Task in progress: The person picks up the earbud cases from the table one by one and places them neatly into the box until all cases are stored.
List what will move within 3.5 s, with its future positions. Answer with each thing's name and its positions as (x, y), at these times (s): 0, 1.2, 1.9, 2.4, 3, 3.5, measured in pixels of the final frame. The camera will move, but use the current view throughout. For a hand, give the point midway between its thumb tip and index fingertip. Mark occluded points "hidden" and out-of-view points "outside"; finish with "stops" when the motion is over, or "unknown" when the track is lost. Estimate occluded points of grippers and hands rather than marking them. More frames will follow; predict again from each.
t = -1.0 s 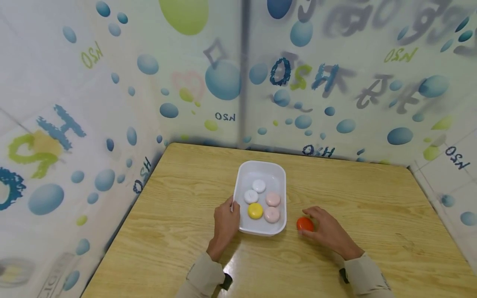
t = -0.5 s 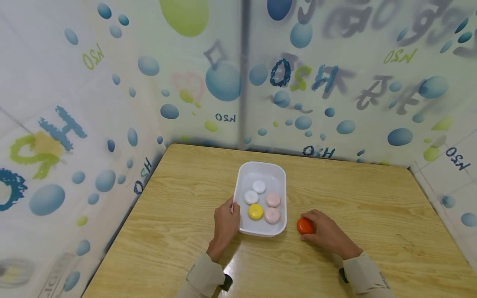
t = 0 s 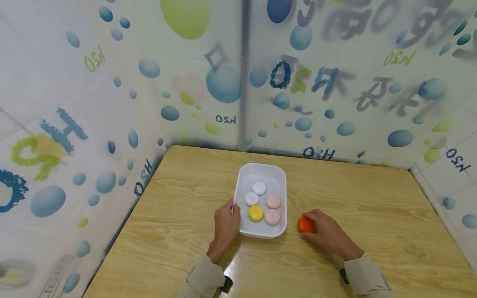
red-orange round earbud case: (306, 225) (287, 199) (274, 194) (269, 194) (265, 194) (263, 199)
right hand: (298, 225) (280, 201) (266, 195) (262, 195) (258, 196) (258, 197)

